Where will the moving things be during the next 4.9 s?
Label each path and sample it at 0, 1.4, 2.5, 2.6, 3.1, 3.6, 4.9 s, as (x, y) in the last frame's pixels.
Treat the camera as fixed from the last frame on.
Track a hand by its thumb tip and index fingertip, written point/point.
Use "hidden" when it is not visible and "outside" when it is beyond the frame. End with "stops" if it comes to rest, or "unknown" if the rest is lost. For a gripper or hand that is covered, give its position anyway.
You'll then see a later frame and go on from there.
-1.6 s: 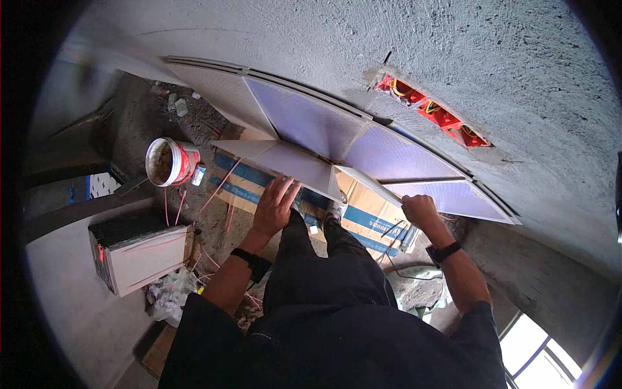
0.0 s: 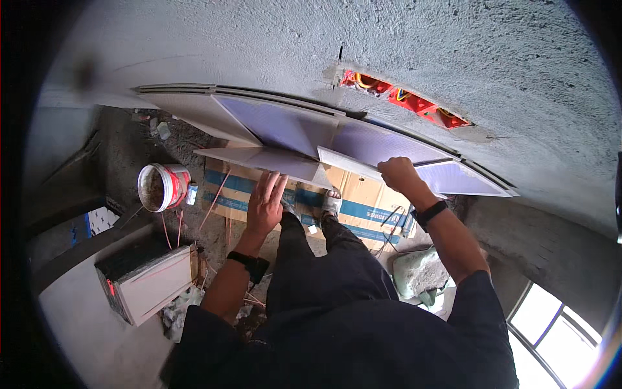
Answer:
large pale ceramic tile: (268, 162) (267, 145) (265, 133) (265, 132) (272, 129) (289, 130) (278, 151)
large pale ceramic tile: (367, 169) (378, 157) (377, 156) (377, 155) (388, 160) (384, 162) (373, 164)
left hand: (275, 198)/(284, 177) (284, 169)/(293, 141) (289, 149)/(298, 123) (289, 148)/(298, 122) (289, 145)/(298, 118) (287, 142)/(296, 115) (276, 183)/(285, 158)
right hand: (386, 171)/(386, 173) (394, 153)/(399, 153) (398, 154)/(404, 153) (400, 154)/(405, 153) (422, 171)/(428, 164) (436, 178)/(448, 172) (390, 171)/(394, 162)

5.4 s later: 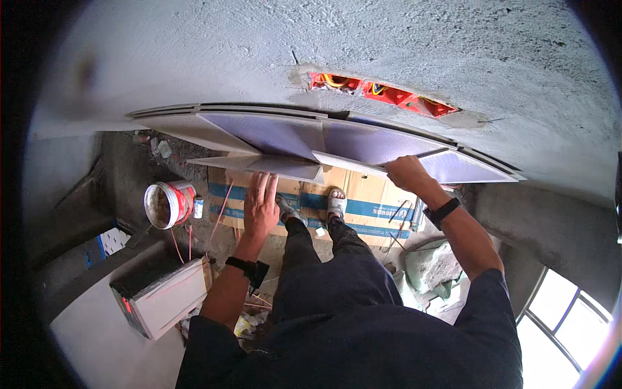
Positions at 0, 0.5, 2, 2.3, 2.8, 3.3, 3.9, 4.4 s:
large pale ceramic tile: (260, 165) (263, 165) (261, 156) (261, 152) (262, 147) (260, 143) (262, 139) (268, 140)
large pale ceramic tile: (367, 168) (369, 167) (369, 156) stops
left hand: (270, 200)/(274, 174) (272, 197)/(275, 171) (273, 187)/(277, 159) (273, 180)/(277, 150) (276, 170)/(279, 140) (276, 161)/(280, 133) (276, 154)/(280, 125) (277, 151)/(280, 123)
right hand: (392, 173)/(394, 173) (394, 172)/(398, 171) (385, 152)/(390, 149) (385, 151)/(391, 147) (389, 151)/(394, 145) (405, 153)/(404, 141) (404, 157)/(405, 142) (404, 160)/(405, 144)

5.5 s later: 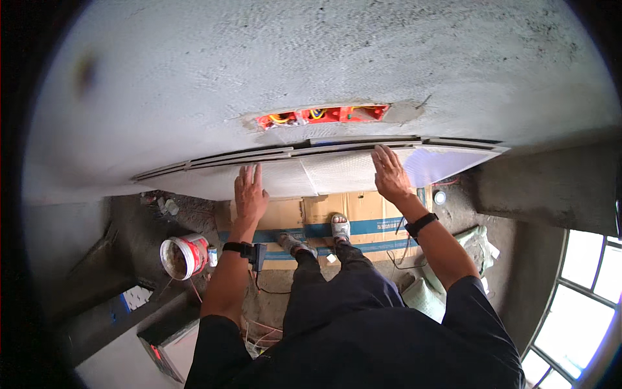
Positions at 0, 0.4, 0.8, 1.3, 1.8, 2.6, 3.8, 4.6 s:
large pale ceramic tile: (183, 350) (183, 350) (183, 350) (183, 350) (183, 350) (183, 350) (177, 369) (193, 371)
left hand: (263, 191)/(258, 165) (254, 236)/(247, 219) (207, 304)/(204, 305) (215, 296)/(211, 295) (206, 345)/(202, 346) (201, 366)/(193, 362) (191, 363)/(179, 359) (209, 374)/(196, 369)
right hand: (380, 170)/(375, 153) (381, 203)/(377, 186) (404, 260)/(407, 262) (359, 333)/(364, 332) (333, 346)/(338, 345) (300, 360)/(303, 357) (273, 363)/(275, 361) (216, 351)/(217, 346)

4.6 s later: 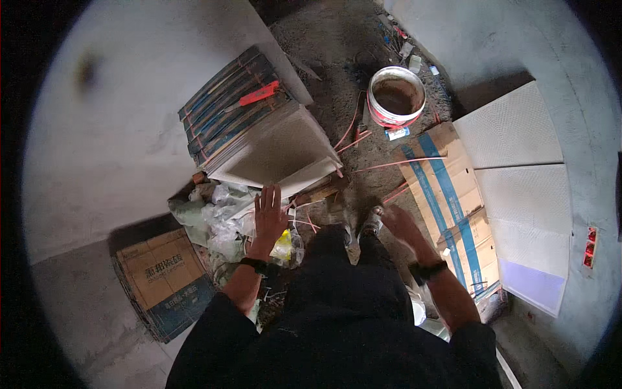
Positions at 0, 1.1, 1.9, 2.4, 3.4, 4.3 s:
large pale ceramic tile: (287, 188) (312, 200) (309, 197) (309, 196) (312, 188) (299, 161)
clear plastic film: hidden hidden (224, 232) (185, 237) (163, 234) (219, 223)
left hand: (282, 211)/(276, 186) (285, 193)/(282, 190) (179, 263)/(178, 263) (157, 260)/(155, 259) (206, 252)/(202, 246) (216, 227)/(216, 220)
right hand: (384, 219)/(387, 214) (348, 186)/(354, 178) (345, 171)/(347, 167) (352, 164)/(353, 165) (351, 159)/(353, 163) (320, 129)/(329, 118)

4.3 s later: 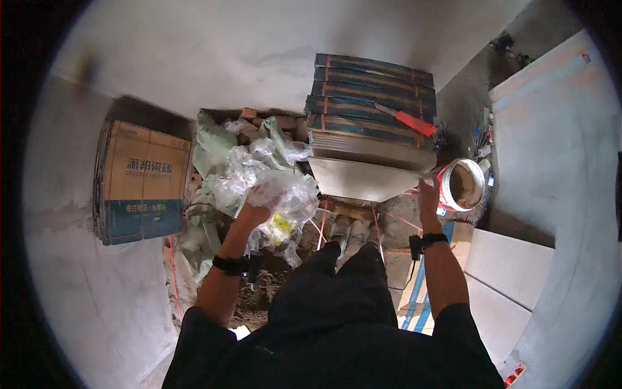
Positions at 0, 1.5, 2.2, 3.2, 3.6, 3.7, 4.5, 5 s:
large pale ceramic tile: (364, 180) (362, 174) (362, 174) (360, 173) (359, 175) (362, 180) (350, 217) (412, 312)
clear plastic film: (285, 195) (320, 222) hidden hidden hidden hidden hidden hidden
left hand: (280, 198)/(283, 190) (326, 215)/(330, 213) (350, 201)/(351, 201) (310, 142)/(307, 144) (307, 148)/(304, 147) (306, 155)/(304, 152) (286, 192)/(291, 195) (386, 285)/(377, 285)
right hand: (420, 182)/(429, 178) (337, 228)/(338, 223) (365, 244)/(371, 233) (389, 288)/(393, 280) (390, 281)/(394, 270) (392, 273)/(397, 261) (360, 218)/(362, 219) (421, 331)/(424, 331)

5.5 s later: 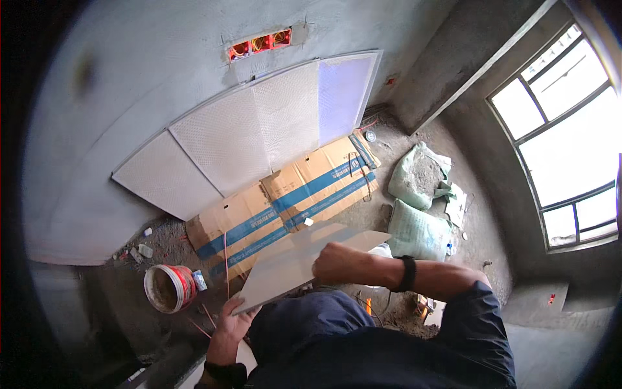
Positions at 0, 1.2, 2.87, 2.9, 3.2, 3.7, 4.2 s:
large pale ceramic tile: (296, 261) (360, 118) (359, 102) stops
left hand: (239, 299)/(249, 290) (334, 112)/(338, 116) (341, 92)/(342, 92) (340, 91)/(341, 91) (334, 83)/(334, 97) (349, 94)/(342, 95) (344, 96)/(339, 96)
right hand: (327, 274)/(329, 271) (388, 103)/(388, 104) (382, 87)/(380, 87) (381, 86)/(380, 87) (376, 79)/(374, 79) (380, 85)/(381, 86) (380, 86)/(380, 87)

